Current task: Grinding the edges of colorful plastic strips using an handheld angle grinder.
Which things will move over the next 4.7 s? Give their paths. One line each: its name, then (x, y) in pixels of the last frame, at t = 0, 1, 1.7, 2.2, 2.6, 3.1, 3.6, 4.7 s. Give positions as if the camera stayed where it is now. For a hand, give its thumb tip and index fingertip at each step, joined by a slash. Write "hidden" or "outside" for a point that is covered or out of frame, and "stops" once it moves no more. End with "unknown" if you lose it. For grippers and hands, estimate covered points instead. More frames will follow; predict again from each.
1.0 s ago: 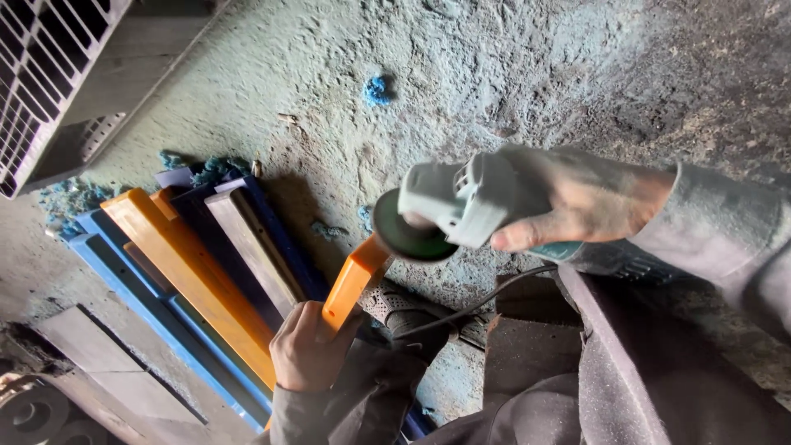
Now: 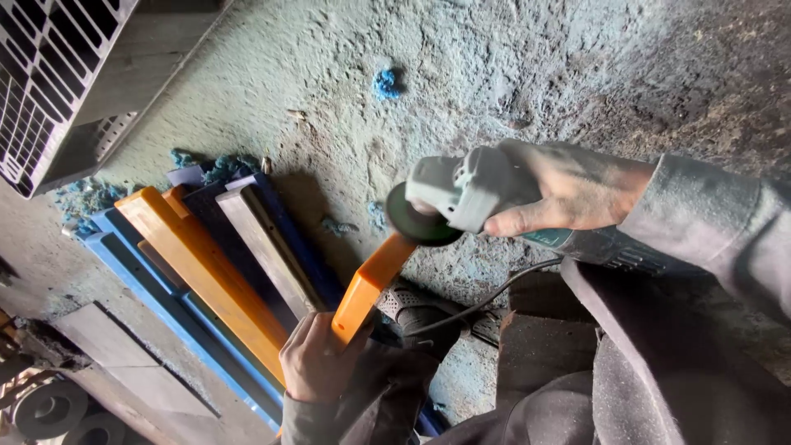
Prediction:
long orange plastic strip: (356, 305) (344, 281) (343, 296) (344, 293) (342, 298) (344, 293) (349, 289) (347, 284)
angle grinder with green disc: (519, 204) (576, 158) (467, 182) (382, 296) (445, 147) (420, 188) (425, 194) (408, 224)
left hand: (368, 327)/(341, 319) (389, 242)/(366, 237) (350, 302)/(332, 302) (351, 298)/(334, 296) (351, 293)/(337, 291) (355, 293)/(339, 292) (356, 290)/(340, 287) (360, 288)/(339, 287)
right hand: (505, 237)/(485, 180) (551, 178)/(549, 105) (466, 224)/(483, 148) (400, 318)/(373, 274) (450, 185)/(456, 113) (430, 227)/(426, 165) (439, 228)/(427, 172) (424, 255)/(409, 207)

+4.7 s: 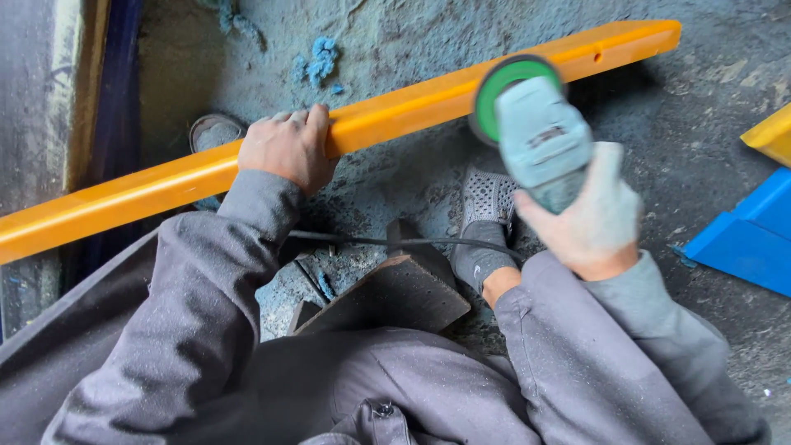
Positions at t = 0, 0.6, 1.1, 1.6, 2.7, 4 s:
long orange plastic strip: (328, 131) (337, 124) (329, 124) (332, 121) (418, 85) (481, 16)
angle grinder with green disc: (551, 161) (683, 133) (726, 119) (708, 126) (723, 210) (589, 78)
left hand: (336, 149)/(315, 123) (337, 137)/(319, 122) (331, 135)/(315, 119) (331, 135)/(311, 115) (341, 129)/(330, 106) (220, 74)/(208, 55)
right hand: (517, 192)/(583, 154) (630, 154)/(712, 141) (672, 133)/(763, 127) (664, 136)/(750, 133) (692, 211)/(732, 207) (551, 113)/(632, 71)

